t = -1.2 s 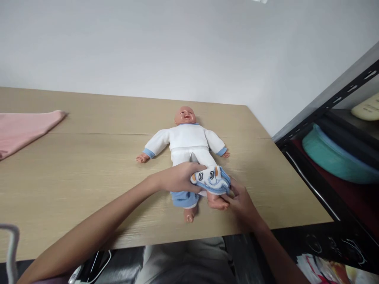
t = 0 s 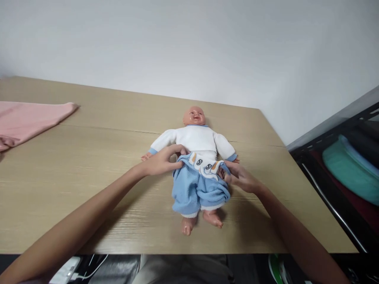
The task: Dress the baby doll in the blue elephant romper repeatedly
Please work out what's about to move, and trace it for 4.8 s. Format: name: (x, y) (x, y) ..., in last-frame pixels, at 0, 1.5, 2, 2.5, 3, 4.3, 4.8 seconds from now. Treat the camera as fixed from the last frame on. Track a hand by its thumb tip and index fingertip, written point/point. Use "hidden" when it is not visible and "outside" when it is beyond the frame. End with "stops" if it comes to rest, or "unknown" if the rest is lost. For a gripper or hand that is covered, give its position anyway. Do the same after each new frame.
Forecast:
blue elephant romper: (200, 182) (199, 171) (200, 172) (199, 170) (199, 173) (196, 170) (196, 171)
left hand: (186, 162)/(187, 159) (184, 148)/(185, 152) (178, 160)/(180, 157) (178, 149)/(179, 149) (180, 154)/(178, 154) (178, 144)/(184, 144) (177, 149)/(174, 152)
right hand: (219, 177)/(218, 175) (212, 151)/(208, 150) (216, 160)/(218, 163) (220, 152)/(216, 148) (217, 155)/(213, 148) (220, 146)/(213, 144) (219, 148)/(213, 145)

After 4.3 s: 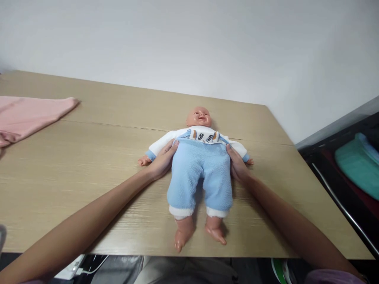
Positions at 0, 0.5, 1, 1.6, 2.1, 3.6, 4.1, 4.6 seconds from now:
left hand: (181, 142)/(187, 141) (180, 146)/(177, 150) (178, 140)/(176, 147) (173, 139)/(172, 142) (174, 147)/(175, 148) (174, 131)/(172, 136) unknown
right hand: (226, 144)/(217, 142) (224, 147)/(218, 143) (226, 146)/(227, 146) (210, 130)/(208, 125) (166, 141)/(157, 139) (182, 140)/(191, 133) (194, 132)/(201, 126) (195, 133)/(198, 132)

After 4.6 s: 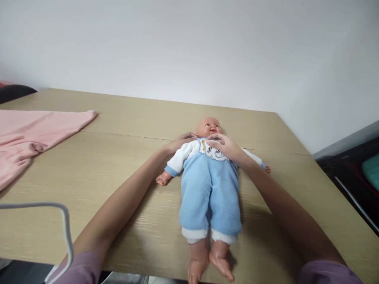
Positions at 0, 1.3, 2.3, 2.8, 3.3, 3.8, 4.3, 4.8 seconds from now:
left hand: (197, 136)/(194, 137) (235, 152)/(233, 150) (233, 150)/(229, 148) (223, 142)/(225, 140) (222, 144)/(225, 142) (219, 143)/(224, 143) (233, 157)/(229, 155) (235, 157)/(230, 156)
right hand: (205, 144)/(208, 142) (257, 160)/(265, 147) (242, 153)/(239, 158) unknown

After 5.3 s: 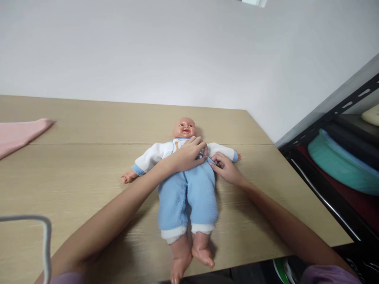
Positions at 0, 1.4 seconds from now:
left hand: (206, 156)/(206, 155) (212, 159)/(215, 141)
right hand: (208, 163)/(212, 166) (225, 155)/(231, 138)

